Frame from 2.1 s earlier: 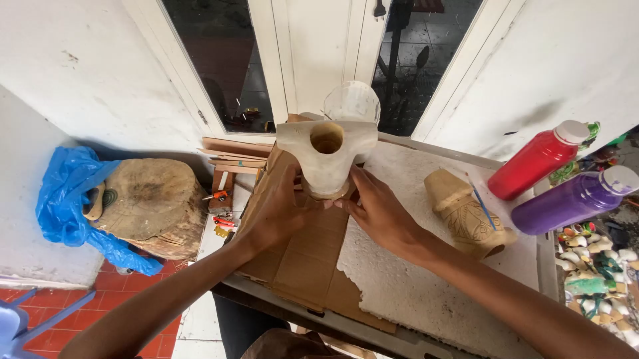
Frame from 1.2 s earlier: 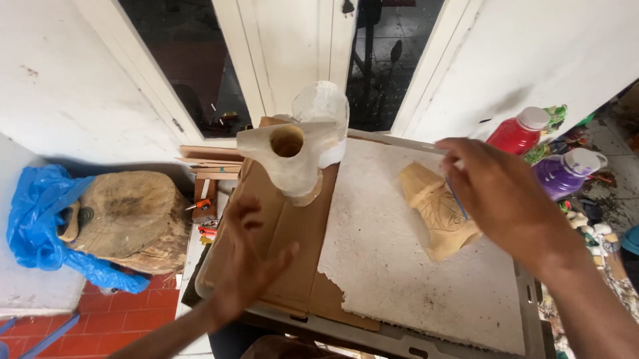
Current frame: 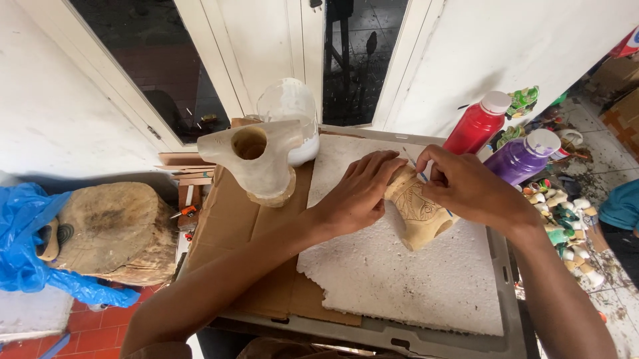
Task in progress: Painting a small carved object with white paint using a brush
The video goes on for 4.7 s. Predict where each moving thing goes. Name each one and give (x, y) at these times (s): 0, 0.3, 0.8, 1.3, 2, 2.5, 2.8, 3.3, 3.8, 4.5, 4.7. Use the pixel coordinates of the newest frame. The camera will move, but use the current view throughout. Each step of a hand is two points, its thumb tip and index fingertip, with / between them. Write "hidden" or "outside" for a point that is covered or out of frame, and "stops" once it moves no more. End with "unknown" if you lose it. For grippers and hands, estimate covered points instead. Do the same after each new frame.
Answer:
carved tan wooden vase: (417, 208) (419, 208) (418, 192) (411, 185) (403, 183) (402, 182) (402, 183) (400, 181) (394, 164) (366, 174) (365, 176)
thin blue paintbrush: (423, 177) (430, 159) (416, 109) (360, 58) (304, 92) (304, 90) (303, 92) (302, 91) (325, 58) (447, 138) (443, 139)
left hand: (377, 201)/(405, 162) (384, 207)/(404, 163) (384, 198)/(390, 153) (385, 205)/(383, 155) (388, 203)/(385, 158) (384, 203)/(384, 156) (385, 204)/(384, 153) (384, 202)/(384, 155) (377, 185)/(367, 140) (351, 196)/(339, 154) (346, 201)/(339, 155)
right hand: (425, 189)/(419, 180) (427, 173)/(424, 181) (428, 121)/(409, 120) (360, 54)/(343, 67) (305, 91)/(307, 92) (304, 85)/(309, 88) (304, 89)/(305, 88) (302, 92)/(306, 95) (325, 53)/(327, 58) (433, 138)/(440, 135) (433, 135)/(436, 134)

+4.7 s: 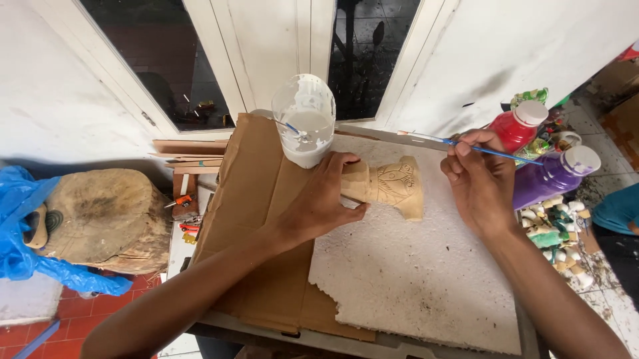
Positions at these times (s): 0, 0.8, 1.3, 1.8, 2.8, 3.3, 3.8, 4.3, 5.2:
carved tan wooden vase: (386, 185) (392, 183) (390, 181) (389, 184) (386, 176) stops
thin blue paintbrush: (471, 149) (481, 149) (479, 158) (482, 160) (472, 151) (473, 139) (485, 151) (479, 153) (478, 153)
left hand: (363, 209)/(357, 160) (368, 204)/(376, 158) (364, 204)/(367, 166) (362, 210)/(365, 167) (365, 201)/(362, 162) stops
right hand: (460, 144)/(464, 143) (465, 146)/(468, 144) (456, 153)/(465, 150) (459, 152)/(466, 152) (445, 145)/(448, 144) (438, 131)/(448, 130) (443, 143)/(454, 144) (439, 144)/(448, 145) (439, 147)/(446, 148)

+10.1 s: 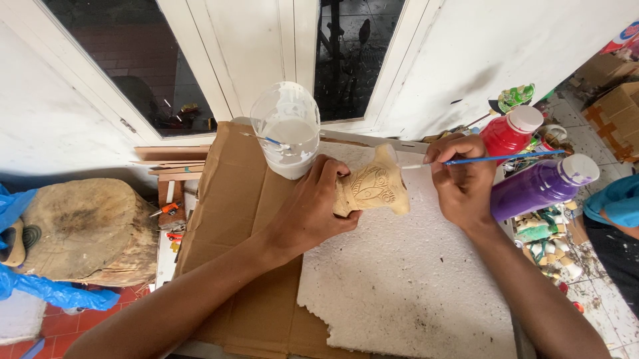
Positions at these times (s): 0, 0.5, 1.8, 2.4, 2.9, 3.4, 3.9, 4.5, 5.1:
right hand: (435, 158)/(444, 160) (439, 158)/(447, 159) (431, 150)/(439, 152) (433, 153)/(443, 155) (437, 155)/(446, 157) (440, 159)/(450, 159) (434, 145)/(441, 147) (436, 157)/(446, 156) (436, 152)/(445, 151)

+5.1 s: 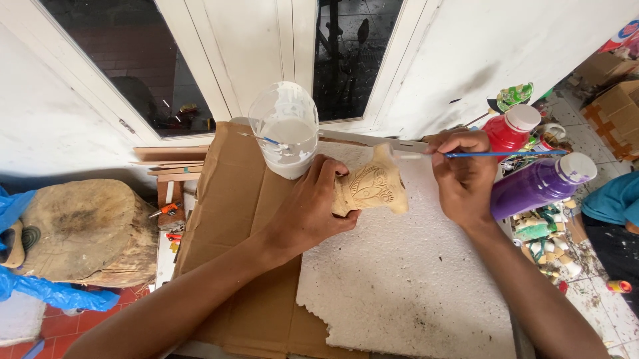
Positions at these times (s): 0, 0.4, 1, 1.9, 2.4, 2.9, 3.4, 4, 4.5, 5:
right hand: (435, 151)/(444, 151) (433, 151)/(441, 150) (436, 149)/(443, 146) (438, 147)/(440, 144) (432, 145)/(440, 143) (431, 147)/(436, 145) (432, 144)/(433, 141) (441, 143)/(444, 140) (438, 142)/(440, 139) (435, 145)/(436, 143)

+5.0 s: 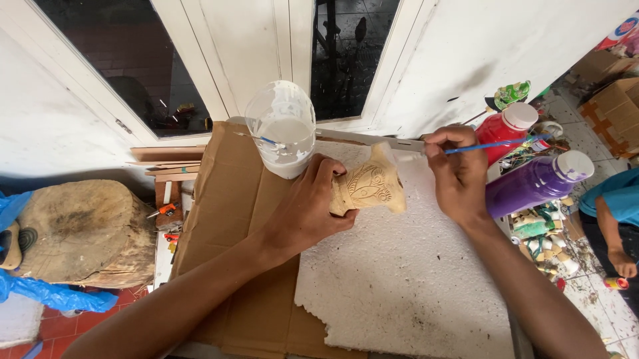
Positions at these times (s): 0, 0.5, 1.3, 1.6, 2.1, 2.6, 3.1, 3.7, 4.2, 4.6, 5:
thin blue paintbrush: (473, 148) (475, 148) (466, 154) (471, 152) (467, 151) (473, 150) (477, 151) (463, 158) (464, 155) (470, 147) (462, 156)
right hand: (432, 143)/(433, 141) (437, 143)/(436, 142) (429, 145)/(428, 141) (434, 143)/(435, 137) (428, 144)/(428, 140) (432, 146)/(433, 145) (439, 143)/(441, 138) (424, 148)/(423, 144) (431, 147)/(429, 145) (434, 145)/(429, 142) (420, 149)/(422, 143)

